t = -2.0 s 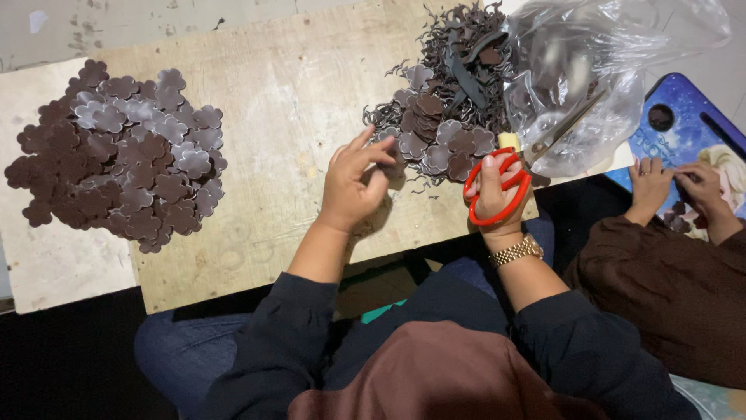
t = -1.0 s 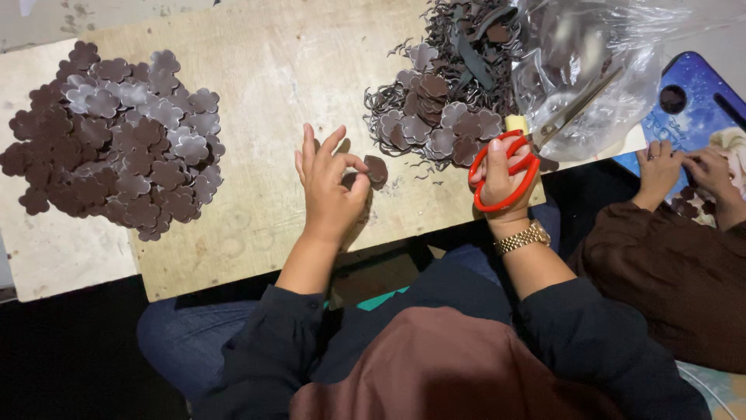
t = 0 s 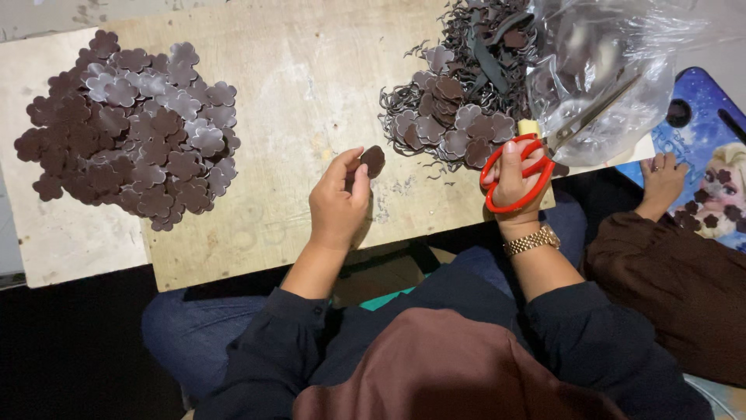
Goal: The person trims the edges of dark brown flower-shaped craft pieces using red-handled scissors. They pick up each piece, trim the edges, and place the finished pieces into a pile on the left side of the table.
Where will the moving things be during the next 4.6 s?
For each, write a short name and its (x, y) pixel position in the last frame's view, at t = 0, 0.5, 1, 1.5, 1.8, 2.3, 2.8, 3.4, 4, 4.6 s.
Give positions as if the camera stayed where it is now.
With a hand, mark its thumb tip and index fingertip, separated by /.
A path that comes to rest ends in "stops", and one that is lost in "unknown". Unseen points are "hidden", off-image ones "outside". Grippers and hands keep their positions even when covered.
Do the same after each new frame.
red-handled scissors: (550, 142) (548, 142) (549, 141) (550, 141) (548, 140) (545, 142) (530, 152) (488, 120) (409, 198) (371, 220)
dark brown flower-shaped piece: (372, 161) (382, 155) (382, 155) (384, 156) (384, 156) (388, 155) (374, 161) (394, 161) (325, 159) (327, 166)
left hand: (364, 169)/(359, 150) (376, 167)/(367, 139) (376, 167)/(368, 144) (379, 169)/(369, 144) (380, 170)/(370, 144) (384, 169)/(378, 140) (368, 168)/(361, 153) (377, 178)/(371, 141) (314, 170)/(300, 155) (325, 182)/(309, 186)
right hand: (510, 143)/(505, 156) (510, 143)/(508, 156) (510, 143)/(509, 156) (512, 137)/(508, 156) (508, 133)/(503, 150) (500, 130)/(495, 141) (483, 149)/(479, 163) (412, 163)/(428, 158) (382, 257)/(393, 189) (397, 285)/(351, 244)

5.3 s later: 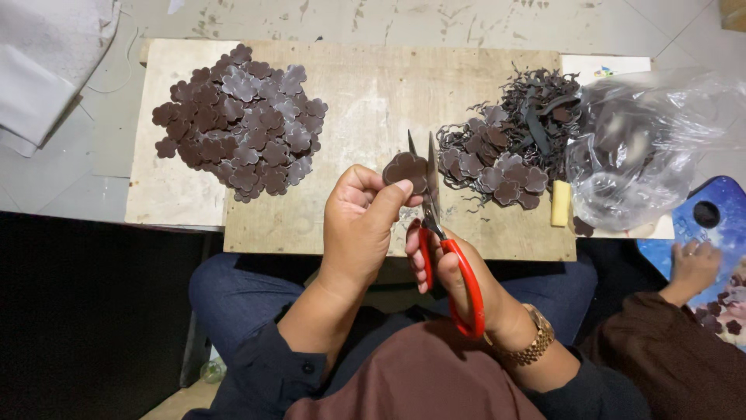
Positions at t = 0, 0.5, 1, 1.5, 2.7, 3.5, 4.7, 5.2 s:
red-handled scissors: (430, 217) (429, 225) (426, 229) (424, 232) (455, 219) stops
dark brown flower-shaped piece: (407, 175) (400, 181) (397, 182) (398, 193) (445, 174) (459, 172) (457, 174) (453, 172)
left hand: (401, 185)/(389, 190) (401, 191)/(386, 191) (398, 194)/(381, 193) (400, 200)/(381, 198) (308, 168)/(369, 123) (337, 200)/(354, 184) (268, 176)/(363, 118) (273, 177)/(367, 116)
right hand: (454, 261)/(409, 253) (443, 259)/(412, 261) (445, 261)/(416, 267) (446, 263)/(408, 267) (471, 262)/(430, 252) (484, 258)/(436, 250) (479, 260)/(434, 252) (473, 257)/(432, 251)

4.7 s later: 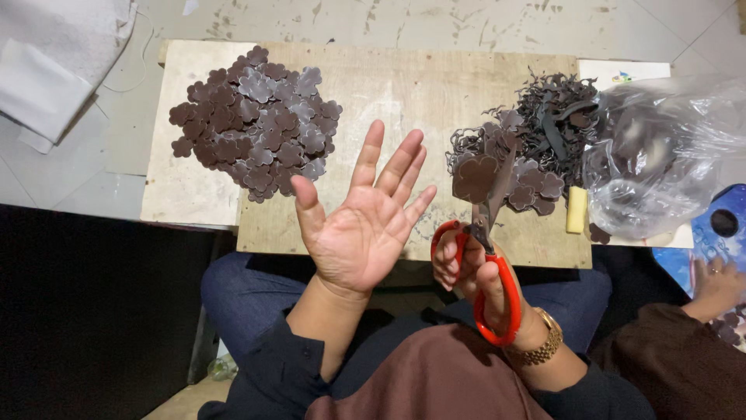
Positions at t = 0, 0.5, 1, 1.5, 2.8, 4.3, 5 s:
red-handled scissors: (479, 230) (477, 226) (474, 225) (474, 225) (456, 232) (444, 238) (448, 236)
dark brown flower-shaped piece: (476, 178) (472, 176) (470, 175) (469, 176) (446, 185) (426, 207) (437, 212)
left hand: (287, 177)/(382, 120) (293, 178)/(387, 119) (306, 178)/(392, 121) (346, 219)/(392, 123) (420, 205)/(421, 186) (423, 207)/(423, 207) (432, 213)/(428, 222)
right hand: (498, 266)/(450, 257) (491, 262)/(447, 256) (488, 260)/(447, 256) (485, 261)/(447, 255) (469, 270)/(434, 261) (464, 276)/(413, 242) (465, 265)/(422, 259)

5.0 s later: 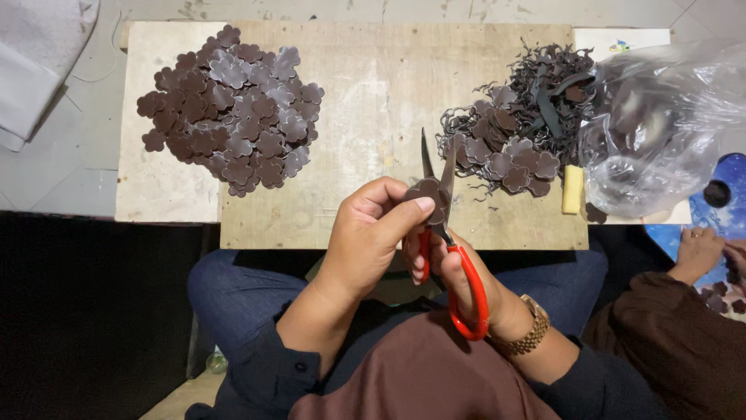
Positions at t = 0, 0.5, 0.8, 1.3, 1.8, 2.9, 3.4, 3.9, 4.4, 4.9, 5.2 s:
dark brown flower-shaped piece: (427, 202) (423, 201) (417, 201) (406, 199) (401, 200) (390, 189) (394, 190) stops
left hand: (421, 203)/(418, 212) (418, 201)/(418, 203) (410, 199)/(416, 200) (402, 194)/(404, 198) (398, 194)/(402, 200) (391, 186)/(395, 182) (399, 197)/(393, 183) (403, 193)/(395, 185) (405, 195)/(395, 186) (401, 195)/(388, 183) (395, 193)/(380, 175)
right hand: (457, 258)/(413, 251) (453, 253)/(421, 257) (453, 255)/(425, 261) (452, 260)/(426, 264) (450, 261)/(430, 267) (441, 263)/(410, 259) (447, 267)/(408, 263) (446, 268)/(410, 261) (444, 260)/(422, 272) (445, 260)/(425, 275) (444, 262)/(429, 277)

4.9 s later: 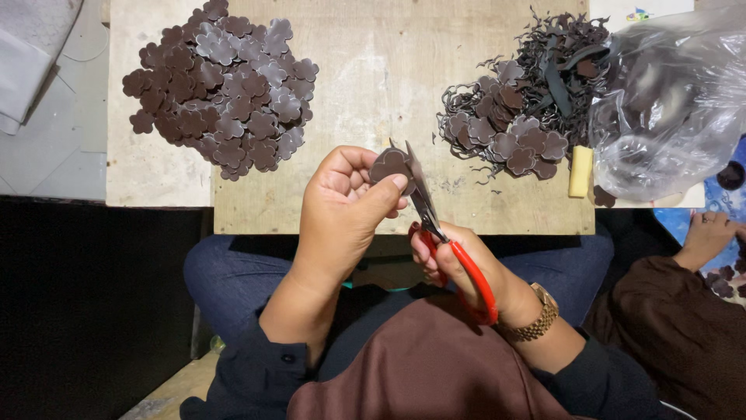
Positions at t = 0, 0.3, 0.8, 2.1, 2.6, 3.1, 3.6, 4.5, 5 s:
red-handled scissors: (429, 222) (429, 223) (426, 226) (430, 222) (432, 222) (439, 225) (440, 222) (441, 212) (437, 211)
dark brown flower-shaped piece: (392, 171) (393, 169) (395, 174) (398, 182) (405, 186) (415, 192) (418, 193) (422, 184) (398, 179)
left hand: (397, 178)/(383, 166) (391, 176)/(375, 157) (393, 182)/(374, 157) (405, 188)/(395, 176) (411, 193)/(400, 184) (416, 196)/(413, 195) (420, 193)/(416, 196) (423, 186)/(419, 188) (403, 180)/(406, 178)
right hand: (442, 247)/(423, 262) (441, 249)/(426, 264) (442, 262)/(419, 264) (451, 259)/(418, 255) (458, 269)/(410, 248) (471, 273)/(407, 242) (463, 261)/(416, 251) (451, 236)/(423, 249) (441, 239)/(416, 238)

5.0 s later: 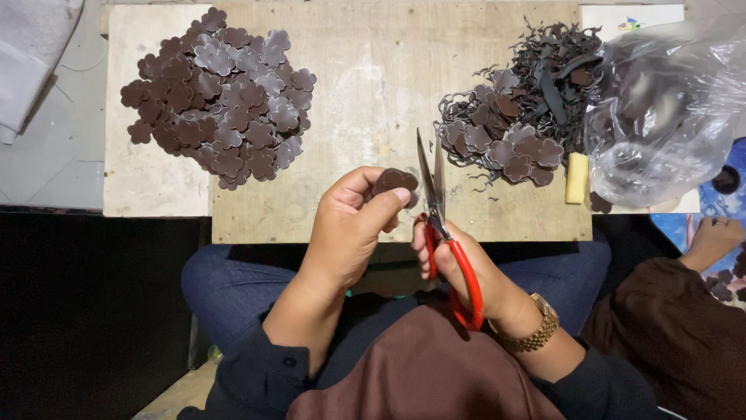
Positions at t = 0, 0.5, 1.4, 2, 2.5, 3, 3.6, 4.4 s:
red-handled scissors: (436, 219) (423, 236) stops
left hand: (401, 189)/(404, 187) (394, 197)/(397, 202) (408, 201)/(413, 198) (401, 205)/(402, 202) (394, 199)/(397, 200) (393, 200)/(394, 201) (388, 193)/(394, 198) (405, 205)/(405, 203)
right hand: (440, 247)/(415, 247) (437, 268)/(408, 266) (445, 264)/(415, 265) (447, 264)/(423, 273) (445, 266)/(427, 278) (444, 264)/(418, 275) (439, 257)/(424, 276) (455, 270)/(400, 255)

